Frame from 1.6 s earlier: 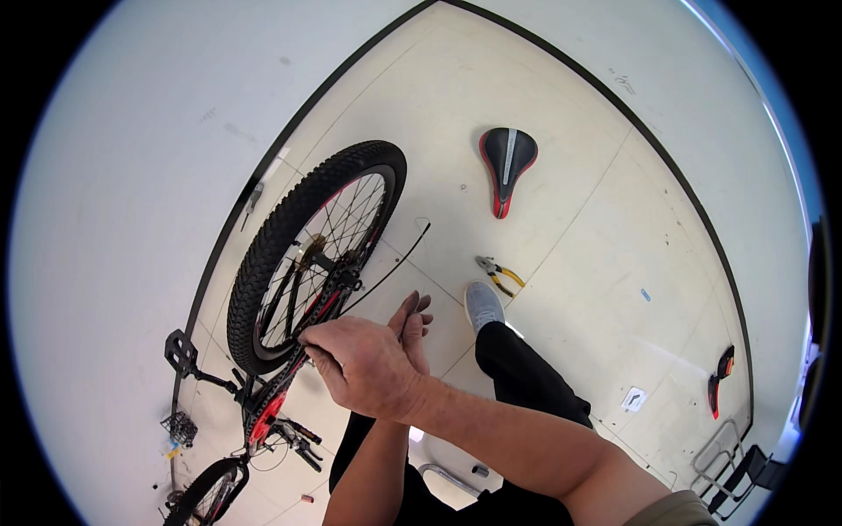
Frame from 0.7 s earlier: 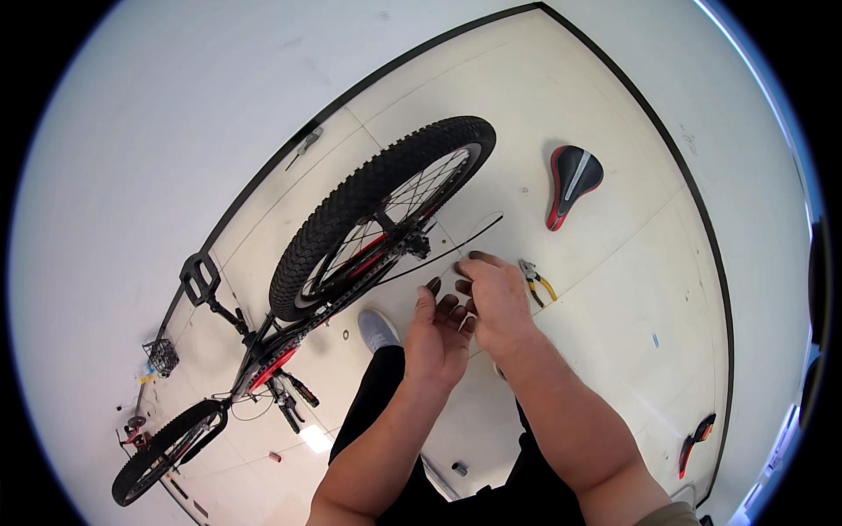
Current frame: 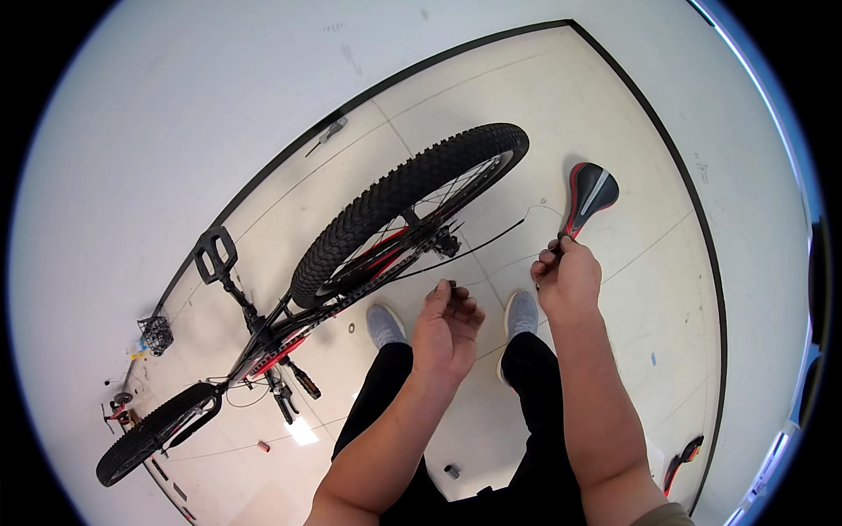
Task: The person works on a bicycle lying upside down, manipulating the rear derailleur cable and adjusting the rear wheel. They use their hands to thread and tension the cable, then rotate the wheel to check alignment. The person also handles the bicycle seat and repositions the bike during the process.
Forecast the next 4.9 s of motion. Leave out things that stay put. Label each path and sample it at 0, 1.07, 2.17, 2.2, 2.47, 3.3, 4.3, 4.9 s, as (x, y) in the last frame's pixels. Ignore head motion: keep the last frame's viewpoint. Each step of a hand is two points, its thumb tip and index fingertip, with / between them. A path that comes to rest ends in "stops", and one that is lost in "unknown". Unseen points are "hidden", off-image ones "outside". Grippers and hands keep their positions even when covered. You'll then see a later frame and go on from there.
black and red bicycle: (329, 302) (329, 302) (329, 302) (329, 302) (329, 302) (329, 302) (328, 278) (319, 289)
left hand: (441, 284)/(449, 288) (445, 276)/(449, 272) (420, 268)/(427, 267) (421, 267)/(428, 266) (436, 270)/(442, 265) (380, 206)/(364, 169) (396, 211)/(394, 176) (380, 215)/(386, 180)
right hand: (564, 237)/(557, 235) (491, 255)/(483, 273) (490, 259)/(480, 271) (492, 258)/(481, 269) (483, 258)/(478, 269) (533, 238)/(524, 246) (531, 250)/(524, 254) (523, 243)/(515, 249)

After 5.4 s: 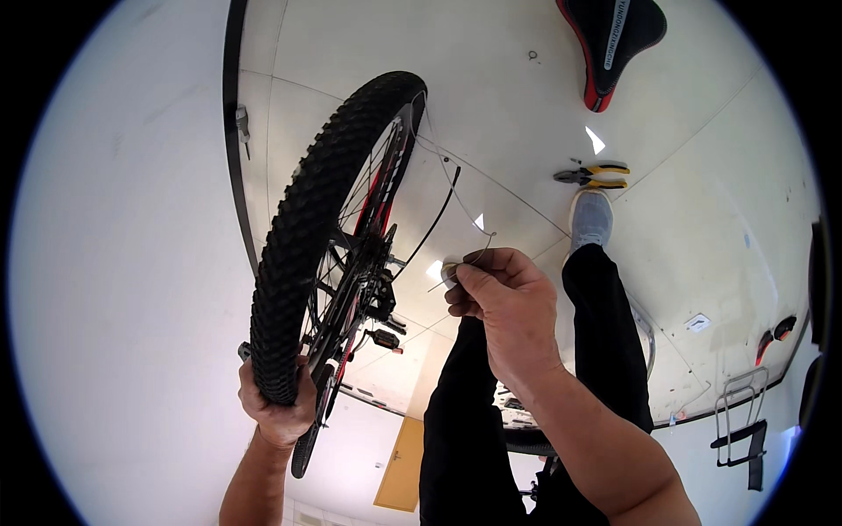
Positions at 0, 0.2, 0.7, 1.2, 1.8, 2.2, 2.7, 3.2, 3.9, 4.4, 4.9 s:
derailleur cable with black housing: (458, 170) (457, 169) (454, 171) (451, 174) (448, 182) (453, 179) (451, 168) (453, 166) (451, 210) (391, 304) (393, 352)
black and red bicycle: (335, 302) (340, 304) (344, 306) (345, 305) (343, 300) (338, 294) (346, 302) (340, 303) (342, 290) (349, 323) (349, 323)
left hand: (300, 366)/(272, 351) (295, 366)/(273, 351) (295, 363)/(271, 347) (296, 363)/(271, 344) (300, 357)/(267, 338) (299, 359)/(266, 337) (295, 368)/(267, 349) (296, 370)/(265, 346) (296, 348)/(260, 327) (297, 365)/(237, 358) (431, 445)/(387, 449)

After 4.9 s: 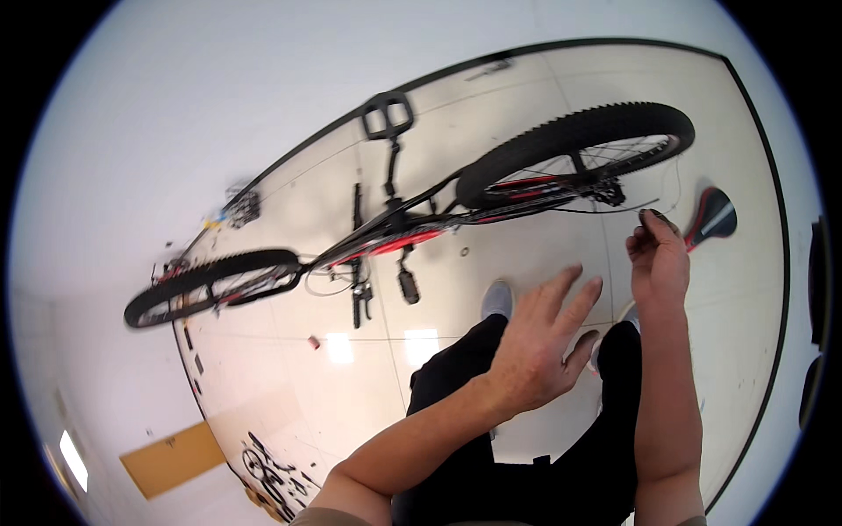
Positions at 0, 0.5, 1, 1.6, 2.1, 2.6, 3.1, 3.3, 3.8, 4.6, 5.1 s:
derailleur cable with black housing: (655, 200) (670, 216) (662, 198) (668, 196) (683, 203) (689, 205) (659, 239) (655, 246) (640, 259) (660, 252) (671, 236)
left hand: (588, 336)/(595, 275) (607, 412)/(620, 378) (649, 366)/(649, 353) (647, 252)/(646, 255) (589, 198)/(607, 201) (582, 188)/(595, 193) (588, 222)/(600, 224) (585, 231)/(595, 233) (571, 243)/(578, 246) (658, 327)/(649, 318) (653, 347)/(659, 340)
right hand: (649, 213)/(653, 214) (683, 243)/(682, 241) (687, 240)/(686, 236) (693, 232)/(692, 229) (685, 231)/(683, 228) (689, 229)/(685, 225) (690, 211)/(686, 209) (688, 211)/(685, 209) (669, 209)/(666, 210) (683, 219)/(680, 219) (691, 212)/(688, 211)

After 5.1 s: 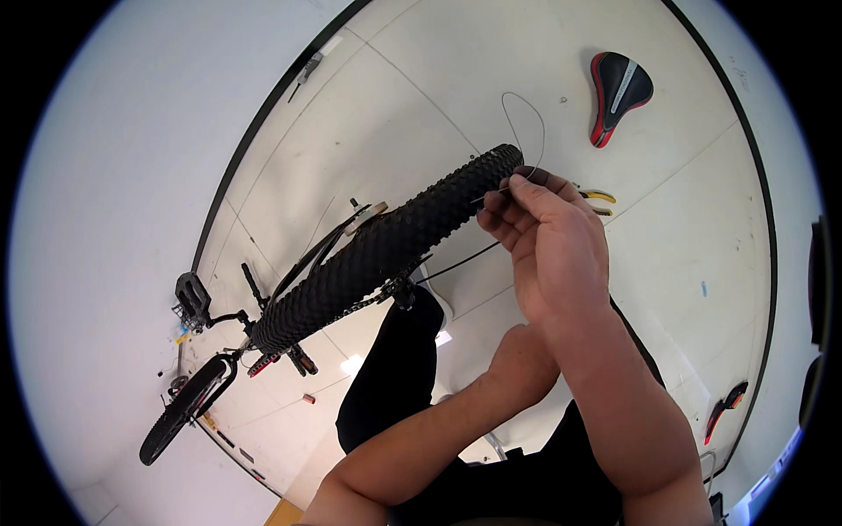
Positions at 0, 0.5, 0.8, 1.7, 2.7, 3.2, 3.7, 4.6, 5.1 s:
derailleur cable with black housing: (489, 247) (490, 240) (497, 241) (522, 248) (605, 264) (561, 256) (517, 250) (497, 233) (484, 233)
left hand: (560, 348)/(570, 333) (594, 324)/(593, 283) (582, 335)/(584, 305) (581, 344)/(581, 303) (547, 330)/(536, 300) (550, 332)/(542, 299) (523, 386)/(521, 362) (578, 346)/(590, 311) (565, 334)/(569, 303)
right hand: (523, 177)/(520, 173) (520, 171)/(518, 167) (521, 168)/(517, 164) (537, 163)/(525, 165) (628, 121)/(624, 102) (635, 116)/(632, 103) (547, 198)/(543, 193) (444, 265)/(445, 262) (417, 274)/(416, 269)

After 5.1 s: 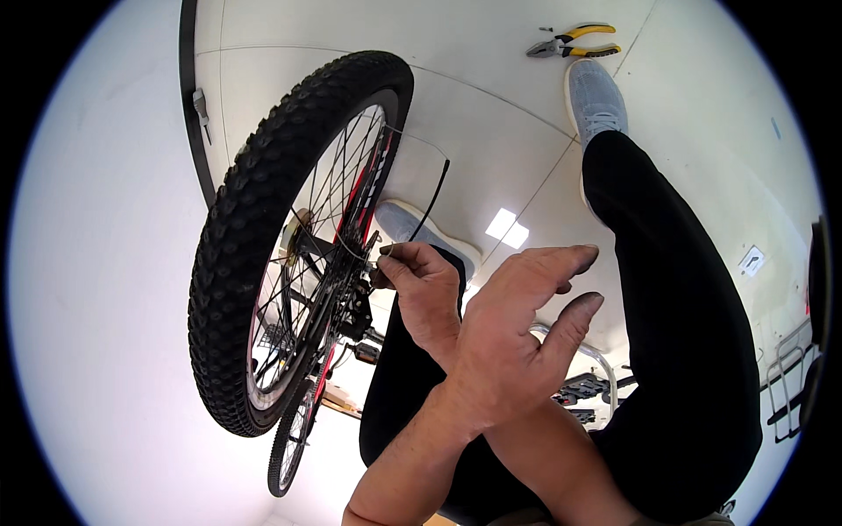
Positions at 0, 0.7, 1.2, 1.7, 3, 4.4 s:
left hand: (589, 305)/(584, 249) (583, 309)/(574, 250) (580, 310)/(574, 249) (576, 308)/(569, 248) (572, 304)/(562, 246) (569, 304)/(559, 248)
right hand: (384, 260)/(384, 253) (376, 264)/(377, 258) (375, 264)/(376, 259) (378, 261)/(379, 254) (397, 246)/(399, 242) (381, 260)/(385, 253)

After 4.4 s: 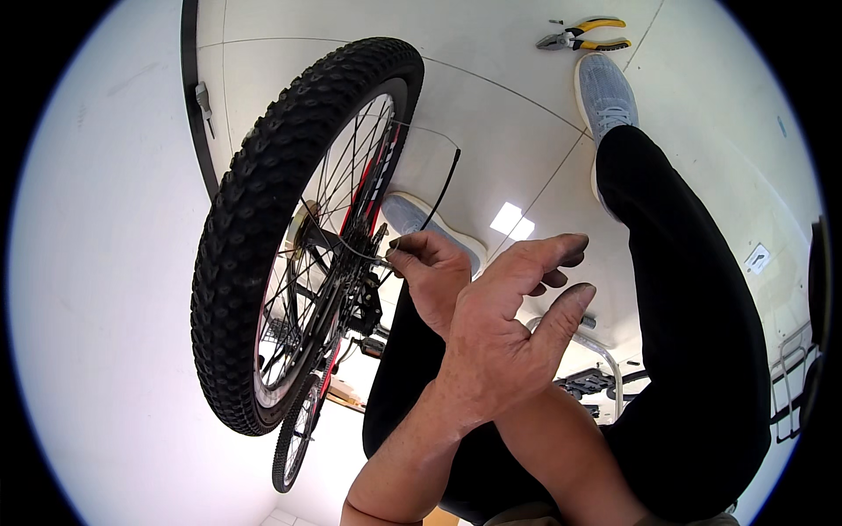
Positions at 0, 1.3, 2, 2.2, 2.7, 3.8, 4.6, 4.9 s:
right hand: (389, 252)/(393, 246) (420, 237)/(422, 237) (401, 238)/(401, 235) (398, 236)/(397, 234) (402, 242)/(400, 242) (384, 244)/(386, 242) (391, 246)/(395, 243) (396, 244)/(398, 240)

